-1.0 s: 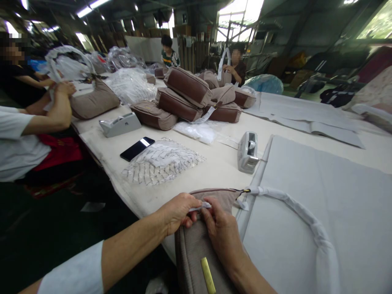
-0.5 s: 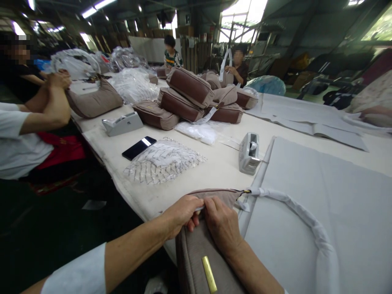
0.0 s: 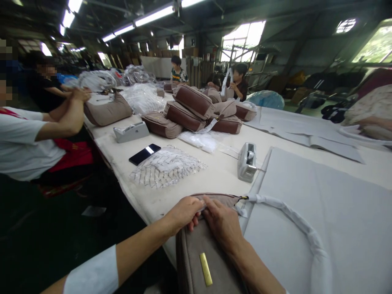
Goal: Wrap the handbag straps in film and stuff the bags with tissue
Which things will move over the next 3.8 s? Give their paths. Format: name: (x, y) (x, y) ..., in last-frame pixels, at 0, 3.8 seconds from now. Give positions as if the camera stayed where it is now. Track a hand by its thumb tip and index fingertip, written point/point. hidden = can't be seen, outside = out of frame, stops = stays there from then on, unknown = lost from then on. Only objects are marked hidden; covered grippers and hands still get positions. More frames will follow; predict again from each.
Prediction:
taupe handbag with brown leather base and wrapped handle: (203, 245) (209, 86)

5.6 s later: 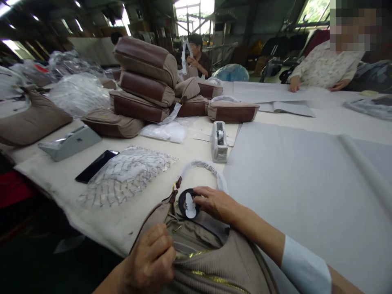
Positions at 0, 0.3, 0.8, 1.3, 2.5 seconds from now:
taupe handbag with brown leather base and wrapped handle: (202, 257) (182, 245) (165, 207) (159, 203) (159, 203)
coiled dark leather strap: (189, 204) (180, 169) stops
large white tissue paper sheet: (309, 196) (309, 196) (309, 196) (306, 228) (320, 223)
left hand: (165, 254)/(177, 260) (159, 223)/(167, 227) (161, 174)/(165, 173) (259, 285)/(278, 268) outside/(261, 289)
right hand: (203, 203)/(197, 202) (209, 188)/(208, 194) (233, 277)/(239, 272) outside (271, 243)/(259, 222)

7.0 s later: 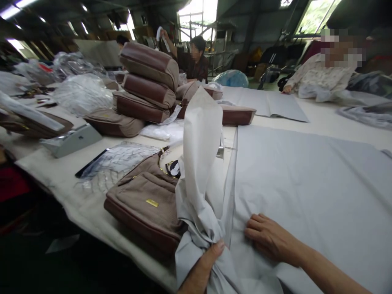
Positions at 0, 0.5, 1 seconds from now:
right hand: (257, 240)/(249, 241) (250, 240)/(255, 245) (253, 242)/(233, 231)

